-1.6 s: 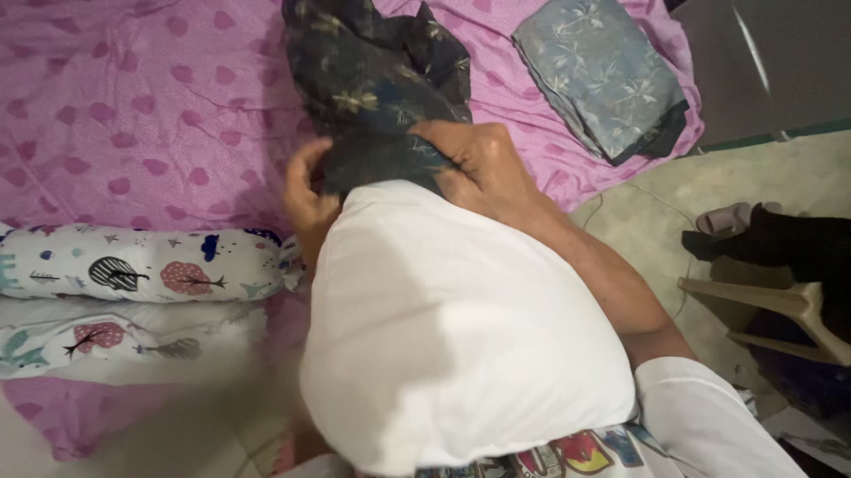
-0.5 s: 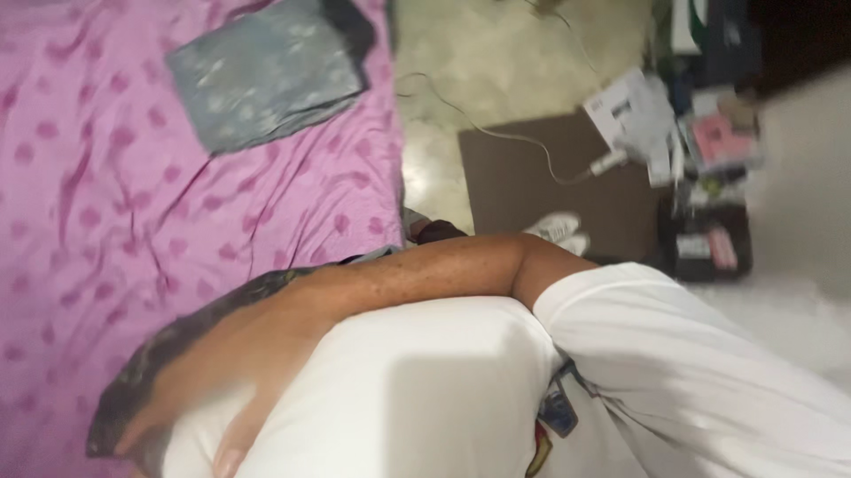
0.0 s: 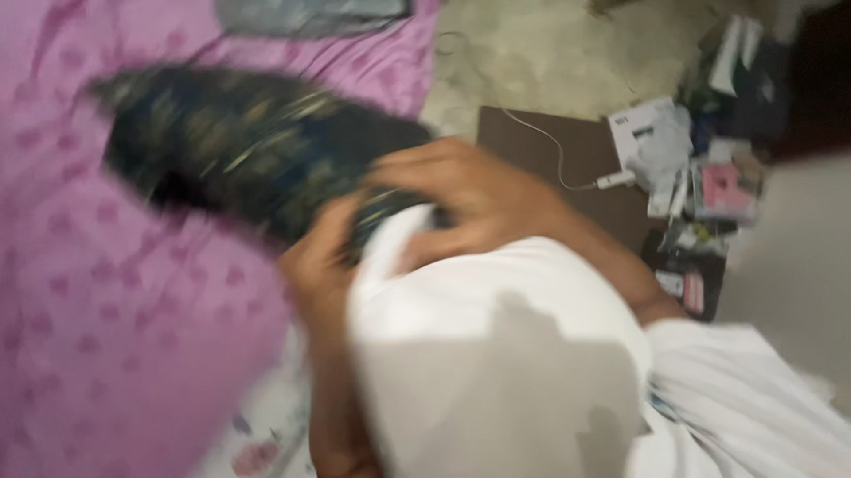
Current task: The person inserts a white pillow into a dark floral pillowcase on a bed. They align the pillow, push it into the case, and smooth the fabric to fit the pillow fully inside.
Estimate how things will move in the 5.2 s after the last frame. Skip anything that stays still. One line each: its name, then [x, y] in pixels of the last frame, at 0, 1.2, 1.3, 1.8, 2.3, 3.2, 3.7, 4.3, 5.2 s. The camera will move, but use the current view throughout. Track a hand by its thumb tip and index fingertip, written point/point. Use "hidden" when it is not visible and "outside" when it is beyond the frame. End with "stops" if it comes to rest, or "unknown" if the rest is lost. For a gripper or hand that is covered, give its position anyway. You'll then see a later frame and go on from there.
white pillow: [499, 365] [561, 221] [536, 288] [543, 273] [528, 242] [577, 291] [545, 270] [522, 309] [367, 266]
dark floral pillowcase: [266, 146] [98, 183] [117, 203] [290, 148] [315, 119] [337, 148] [359, 135] [318, 151] [228, 102]
right hand: [404, 272]/[379, 207] [423, 163]/[426, 136] [426, 162]/[423, 133] [453, 163]/[433, 139] [466, 132]/[479, 135] [459, 219]/[439, 208] [489, 226]/[469, 204] [420, 225]/[406, 207] [305, 171]/[283, 130]

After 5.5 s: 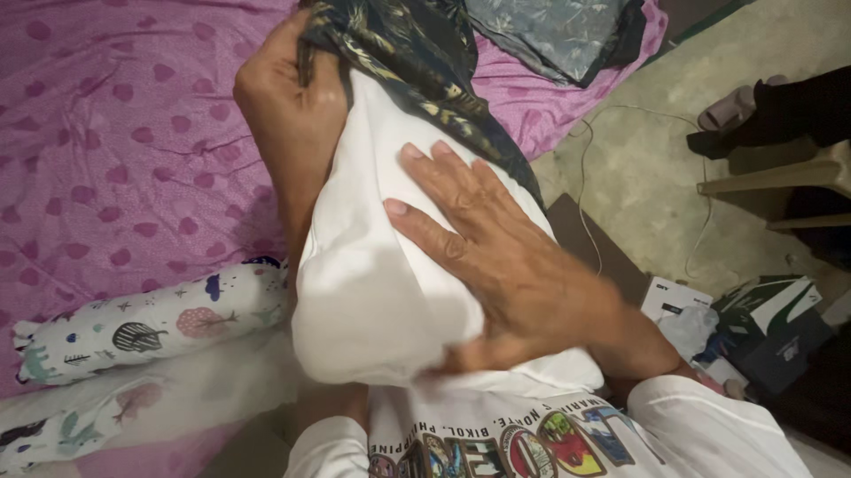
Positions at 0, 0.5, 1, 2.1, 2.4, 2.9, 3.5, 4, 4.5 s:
white pillow: [399, 252] [437, 262] [433, 248] [459, 172] [459, 289] [471, 263] [474, 236] [486, 244] [438, 269]
dark floral pillowcase: [419, 66] [413, 66] [371, 64] [345, 7] [366, 79] [379, 94] [384, 109] [400, 136] [392, 148]
left hand: [326, 40]/[332, 4] [389, 125]/[401, 76] [372, 116]/[374, 66] [342, 16]/outside [430, 130]/[441, 96] [410, 185]/[413, 155] [412, 217]/[421, 186] [408, 257]/[413, 243] [387, 229]/[392, 212]
right hand: [447, 379]/[396, 202] [420, 208]/[425, 144] [428, 174]/[431, 122] [493, 137]/[636, 29] [412, 241]/[441, 200] [456, 299]/[446, 232] [439, 278]/[434, 231] [436, 291]/[432, 257] [448, 274]/[446, 246]

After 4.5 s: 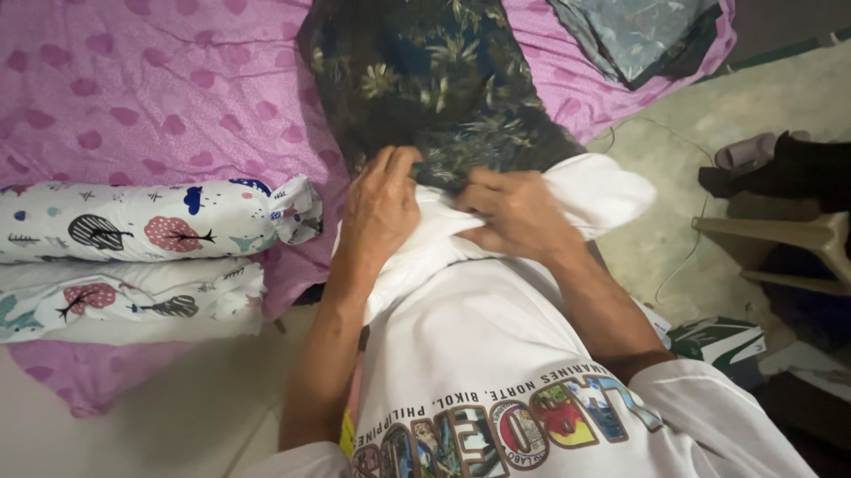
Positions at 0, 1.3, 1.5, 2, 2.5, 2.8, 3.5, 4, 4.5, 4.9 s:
white pillow: [452, 232] [439, 193] [426, 176] [420, 120] [447, 123] [534, 170] [660, 205] [531, 287] [574, 63] [532, 72]
dark floral pillowcase: [432, 93] [410, 46] [381, 35] [308, 39] outside outside [436, 25] [444, 49] outside [355, 4]
left hand: [407, 180]/[416, 163] [320, 103]/[323, 89] [340, 115]/[345, 94] [298, 136]/[282, 89] [339, 36]/[327, 2] [394, 14]/outside [746, 162]/[698, 131] [757, 240]/[734, 203] [432, 100]/[404, 52] [435, 91]/[435, 69]
right hand: [461, 240]/[466, 210] [457, 225]/[419, 191] [432, 205]/[418, 158] [471, 141]/[467, 107] [459, 163]/[455, 108] [561, 168]/[591, 167] [582, 196]/[637, 140] [523, 146]/[553, 113] [578, 87]/[594, 85] [458, 151]/[527, 60]

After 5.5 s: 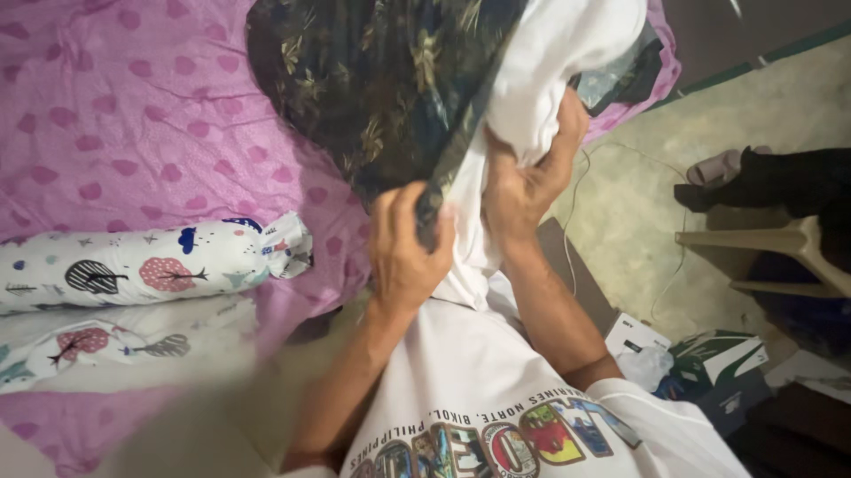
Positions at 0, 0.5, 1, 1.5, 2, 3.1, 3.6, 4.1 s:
white pillow: [525, 106] [479, 127] [475, 134] [498, 117] [533, 115] [555, 140] [410, 132] [415, 149]
dark floral pillowcase: [379, 86] [364, 74] [362, 104] [371, 99] [398, 69] [391, 144] [274, 162] [255, 145]
left hand: [448, 208]/[422, 183] [390, 179]/[383, 170] [385, 200]/[381, 195] [402, 201]/[386, 179] [355, 166]/[367, 159] [449, 256]/[448, 255] [363, 228]/[305, 174] [356, 41]/[356, 31]
right hand: [497, 129]/[553, 90] [422, 197]/[503, 105] [463, 175]/[498, 147] [437, 191]/[455, 153] [425, 206]/[427, 177] [383, 201]/[373, 189] [378, 258]/[370, 227] [386, 274]/[383, 212]

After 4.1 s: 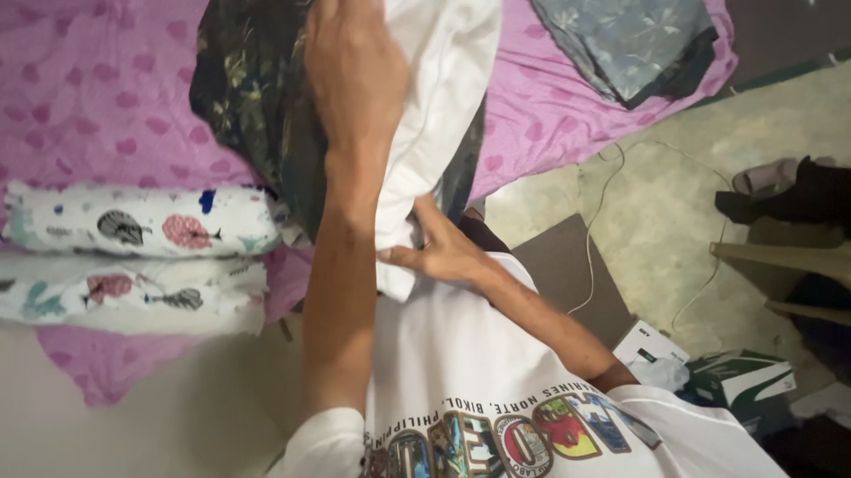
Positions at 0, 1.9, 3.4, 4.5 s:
white pillow: [432, 119] [476, 151] [429, 177] [435, 154]
dark floral pillowcase: [266, 106] [225, 74] [307, 75] [253, 133]
left hand: outside outside [352, 144]/[343, 132] [308, 226]/[331, 236]
right hand: [395, 250]/[395, 186] [443, 79]/[439, 68] [358, 186]/[363, 150] [368, 189]/[348, 169]

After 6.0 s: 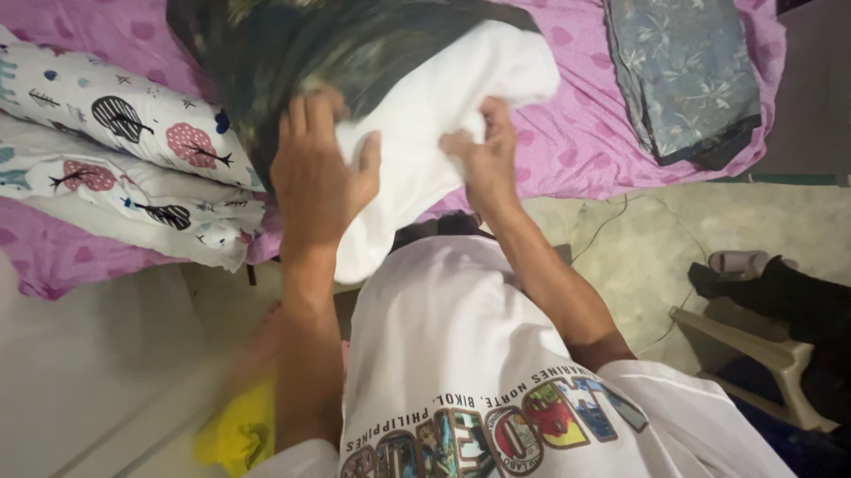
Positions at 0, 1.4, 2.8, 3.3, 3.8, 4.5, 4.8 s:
white pillow: [432, 126] [580, 80] [482, 192] [497, 166] [494, 166] [490, 167] [468, 177]
dark floral pillowcase: [319, 60] [329, 64] [458, 44] [456, 61] [458, 101] [449, 96] [452, 107]
left hand: [371, 145]/[340, 116] [499, 154]/[474, 114] [400, 179]/[383, 147] [445, 148]/[446, 108] [479, 248]/[480, 225] [391, 167]/[366, 132] [388, 158]/[386, 133]
right hand: [445, 145]/[461, 106] [497, 96]/[510, 63] [570, 28]/outside [464, 167]/[448, 154] [412, 165]/[398, 154] [440, 170]/[433, 162] [533, 166]/[505, 146]

